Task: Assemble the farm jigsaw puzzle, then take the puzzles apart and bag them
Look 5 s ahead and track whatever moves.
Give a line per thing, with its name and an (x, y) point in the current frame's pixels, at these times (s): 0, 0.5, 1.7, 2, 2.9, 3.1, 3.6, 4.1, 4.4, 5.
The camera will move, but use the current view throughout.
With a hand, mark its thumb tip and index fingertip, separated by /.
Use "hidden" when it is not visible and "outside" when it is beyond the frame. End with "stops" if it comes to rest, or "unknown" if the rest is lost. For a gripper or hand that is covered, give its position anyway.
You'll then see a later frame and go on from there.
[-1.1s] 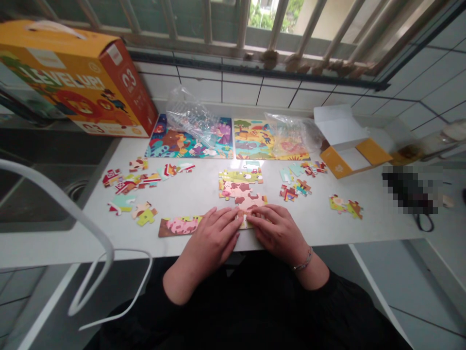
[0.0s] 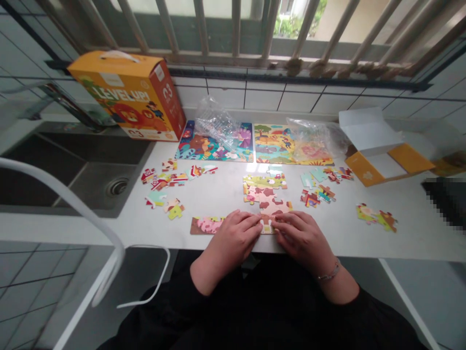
green and pink puzzle piece: (174, 208) (174, 208) (177, 207) (176, 206) (230, 217) (244, 220) (247, 220) (250, 207) (251, 204) (249, 200)
left hand: (258, 235)/(265, 228) (260, 239)/(266, 230) (183, 211)/(168, 203) (183, 211)/(167, 205) (245, 213)/(255, 197) (249, 225)/(249, 205) (249, 228)/(252, 217) (251, 216)/(253, 208) (251, 214)/(255, 210) (258, 223)/(262, 214)
right hand: (277, 231)/(271, 226) (277, 232)/(270, 226) (287, 232)/(280, 224) (288, 231)/(281, 224) (285, 228)/(281, 222) (283, 227)/(280, 224) (282, 227)/(279, 225) stops

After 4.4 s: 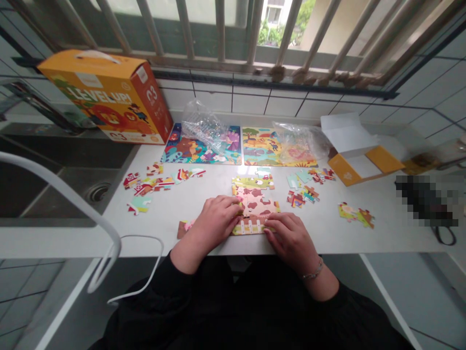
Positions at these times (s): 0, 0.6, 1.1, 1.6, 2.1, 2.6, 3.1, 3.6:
yellow-green and cream puzzle piece: (347, 211) (347, 211) (347, 211) (347, 211) (347, 211) (345, 209) (337, 208) (326, 207)
left hand: (239, 218)/(243, 213) (247, 226)/(250, 217) (249, 230)/(252, 217) (250, 235)/(250, 221) (253, 243)/(249, 218) (252, 247)/(250, 218) (253, 246)/(250, 218) (255, 255)/(251, 219)
right hand: (267, 230)/(264, 226) (266, 230)/(264, 226) (266, 229)/(263, 227) (263, 232)/(260, 230) (263, 233)/(259, 231) (335, 212)/(338, 204) (337, 214)/(336, 207) (326, 211)/(327, 208)

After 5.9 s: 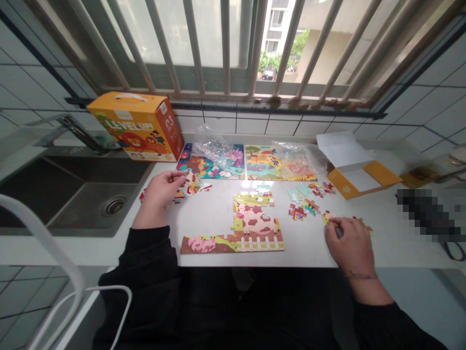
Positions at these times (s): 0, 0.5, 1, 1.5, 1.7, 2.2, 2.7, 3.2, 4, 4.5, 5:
brown-spotted cow puzzle piece: (191, 181) (261, 210) (267, 208) (267, 210) (266, 211) (267, 211) (267, 210) (273, 207) stops
pale blue, green and red puzzle piece: (153, 216) (153, 216) (153, 216) (153, 216) (153, 216) (153, 216) (153, 216) (153, 216) (163, 215) (196, 210) (188, 207)
left hand: (189, 178)/(186, 176) (257, 210)/(255, 206) (259, 221)/(261, 218) (264, 228)/(265, 221) (266, 230)/(267, 221) (266, 230)/(270, 219) (267, 230)/(269, 219) (224, 215)/(224, 203) (167, 221)/(154, 223) (195, 212)/(188, 212) (184, 208)/(179, 206)
right hand: (331, 224)/(330, 222) (279, 228)/(277, 216) (277, 205)/(277, 202) (271, 205)/(272, 205) (271, 206)/(271, 205) (271, 207)/(269, 206) (271, 208)/(269, 208) (271, 208)/(272, 210) (276, 204)/(278, 209) (274, 208)/(274, 213) (321, 221)/(319, 224)

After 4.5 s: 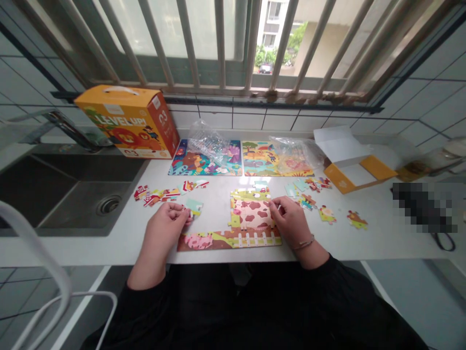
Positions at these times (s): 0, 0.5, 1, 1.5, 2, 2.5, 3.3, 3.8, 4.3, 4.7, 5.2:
pale blue, green and red puzzle piece: (191, 208) (183, 205) (189, 209) (195, 213) (177, 207) stops
pale blue sky puzzle piece: (292, 192) (292, 192) (292, 192) (292, 192) (292, 192) (292, 192) (292, 192) (290, 187) (296, 187) (262, 186) (258, 186)
left hand: (190, 209)/(183, 209) (179, 206)/(174, 204) unknown
right hand: (270, 204)/(270, 209) (316, 216)/(315, 219) (326, 217)/(330, 210) (327, 220)/(330, 216) (329, 217)/(333, 216) (332, 217)/(335, 217) (334, 219)/(334, 217) (291, 195)/(286, 181) (296, 190)/(299, 188) (267, 184)/(265, 182) (264, 187)/(264, 184)

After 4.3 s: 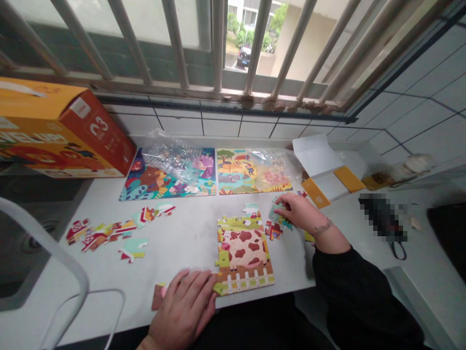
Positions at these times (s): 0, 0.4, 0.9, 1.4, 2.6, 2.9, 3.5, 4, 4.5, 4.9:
pale blue sky puzzle piece: (276, 209) (240, 212) (235, 210) (232, 210) (224, 211) stops
pale blue sky puzzle piece: (280, 202) (280, 202) (280, 202) (280, 202) (280, 202) (280, 202) (280, 200) (281, 204) (275, 198) (238, 210)
right hand: (276, 211)/(279, 208) (245, 209)/(244, 204) (242, 210)/(243, 206) (238, 205)/(239, 209) (224, 230)/(220, 226) (272, 202)/(270, 195) (278, 204)/(278, 197) (288, 210)/(277, 196) (276, 202)/(276, 197) (240, 210)/(239, 204)

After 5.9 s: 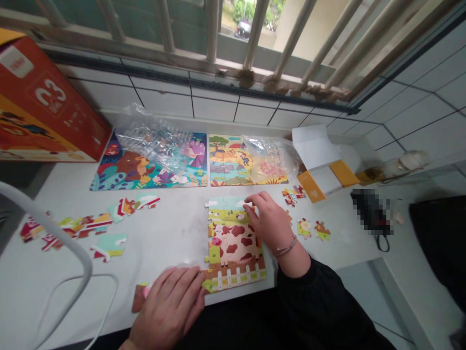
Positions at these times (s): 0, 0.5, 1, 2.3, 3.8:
yellow-green and cream puzzle piece: (304, 228) (304, 228) hidden (303, 231) (251, 246)
left hand: (202, 288)/(207, 276) (209, 295)/(207, 274) stops
right hand: (246, 205)/(245, 204) (322, 218)/(319, 215) (279, 230)/(277, 222) (298, 233)/(296, 224) (260, 251)/(255, 246)

